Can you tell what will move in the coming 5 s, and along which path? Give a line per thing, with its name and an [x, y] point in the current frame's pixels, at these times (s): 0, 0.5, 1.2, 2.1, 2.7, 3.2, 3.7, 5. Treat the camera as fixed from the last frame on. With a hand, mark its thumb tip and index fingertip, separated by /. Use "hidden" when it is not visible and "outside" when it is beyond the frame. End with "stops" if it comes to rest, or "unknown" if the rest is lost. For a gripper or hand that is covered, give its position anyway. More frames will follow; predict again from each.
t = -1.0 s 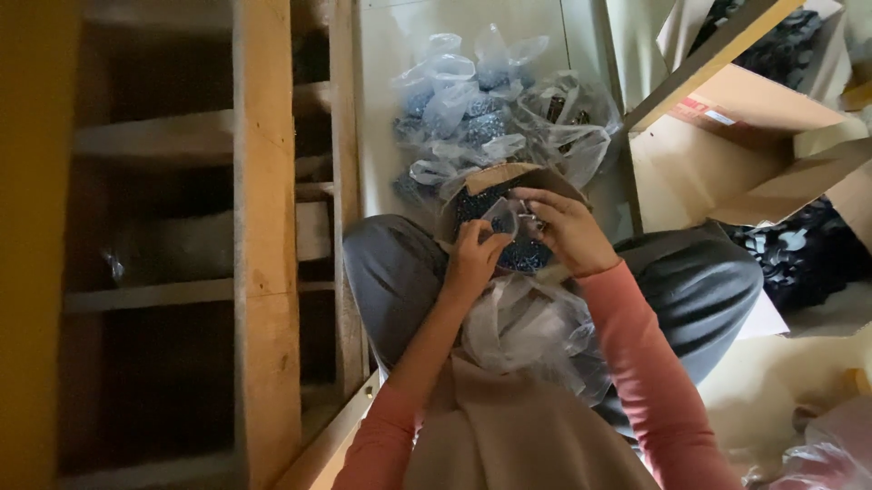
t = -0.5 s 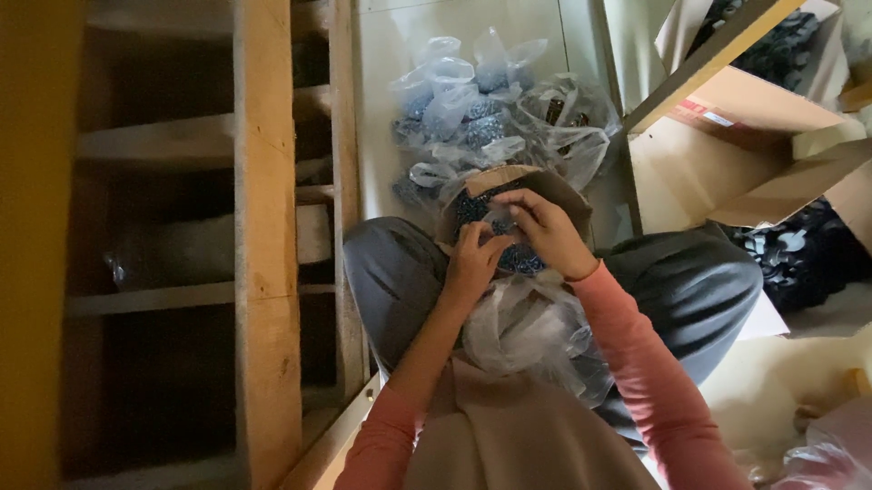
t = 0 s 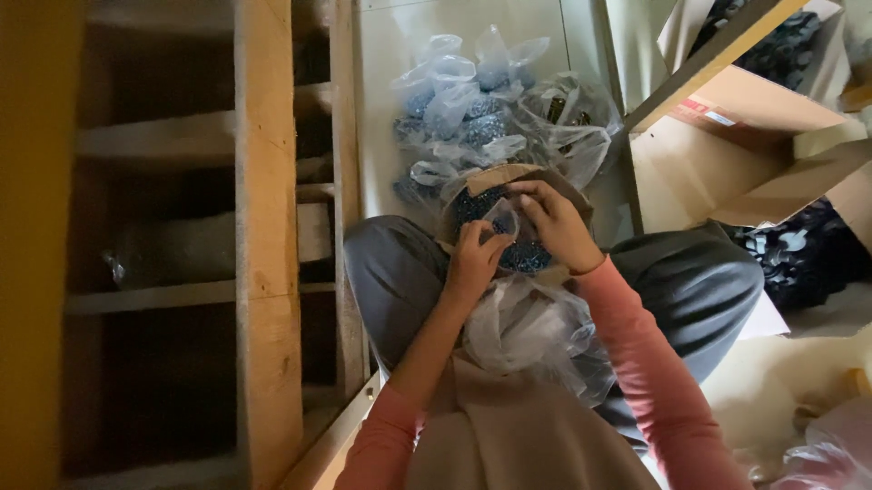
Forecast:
small clear plastic bag: [500, 220] [500, 222] [501, 219] [502, 221] [477, 190] [479, 195] [476, 194] [493, 217]
left hand: [509, 237]/[507, 243] [507, 236]/[507, 241] [507, 235]/[505, 242] [508, 234]/[507, 240] [474, 200]/[497, 199] [482, 202]/[494, 207] [482, 203]/[492, 207] [491, 224]/[499, 235]
right hand: [522, 200]/[507, 186] [514, 198]/[496, 185] [528, 179]/[508, 166] [530, 180]/[493, 177] [489, 243]/[493, 210] [481, 249]/[488, 240] [481, 261]/[482, 244] [547, 225]/[531, 225]

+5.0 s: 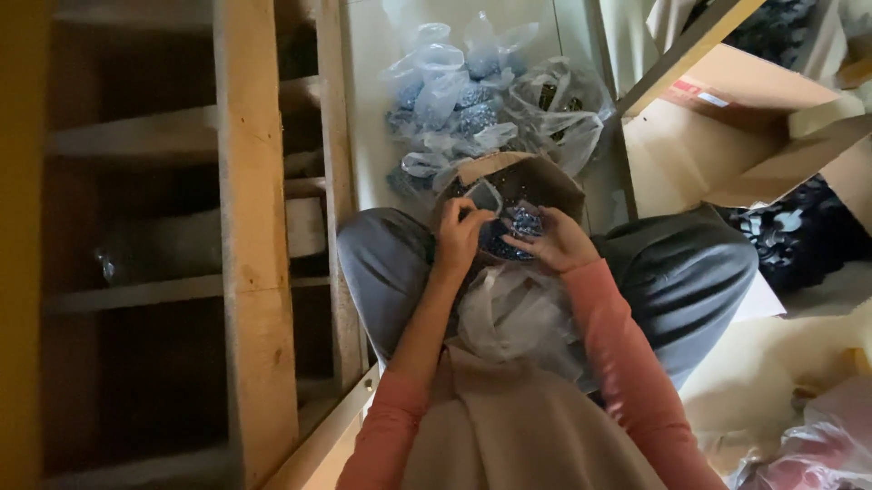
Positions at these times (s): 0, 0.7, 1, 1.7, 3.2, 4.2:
small clear plastic bag: [482, 200] [495, 212] stops
left hand: [481, 208]/[489, 218] [497, 225]/[494, 230] [495, 221]/[493, 230] [500, 227]/[499, 232] stops
right hand: [538, 208]/[523, 208] [540, 209]/[536, 209] [513, 200]/[508, 192] [526, 196]/[511, 193] [499, 198]/[493, 199] [511, 205]/[504, 208]

